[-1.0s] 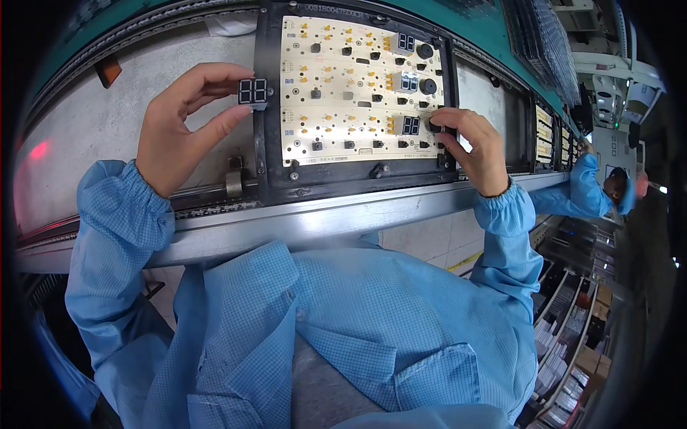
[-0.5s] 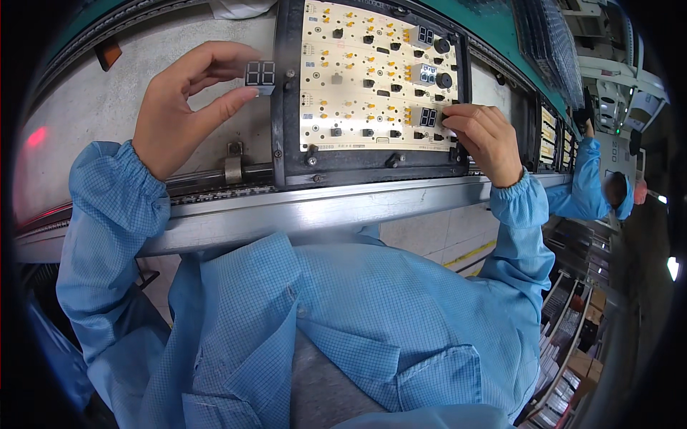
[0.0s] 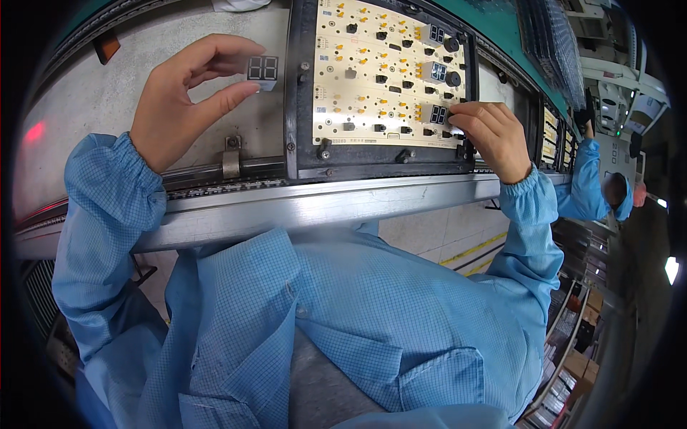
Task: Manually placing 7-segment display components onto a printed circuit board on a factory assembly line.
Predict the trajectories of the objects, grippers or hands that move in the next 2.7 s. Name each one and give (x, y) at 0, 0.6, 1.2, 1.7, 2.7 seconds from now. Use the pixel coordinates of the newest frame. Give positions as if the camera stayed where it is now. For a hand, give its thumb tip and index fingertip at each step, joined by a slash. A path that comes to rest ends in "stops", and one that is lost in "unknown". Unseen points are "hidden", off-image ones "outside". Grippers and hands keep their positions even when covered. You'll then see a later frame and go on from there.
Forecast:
two-digit 7-segment display: (262, 70) (237, 76) (182, 40) (189, 42) (52, 161)
black carrier frame with cream circuit boards: (389, 79) (389, 79) (455, 80) (556, 129) (579, 216)
round black buzzer: (454, 119) (452, 118) (518, 139) (518, 139) hidden
left hand: (249, 93)/(255, 52) (224, 99)/(231, 56) (169, 66)/(171, 17) (170, 70)/(175, 20) (60, 187)/(47, 150)
right hand: (468, 128)/(459, 118) (466, 131)/(460, 117) (333, 164)/(353, 153) (482, 138)/(494, 128) (338, 95)/(346, 92)

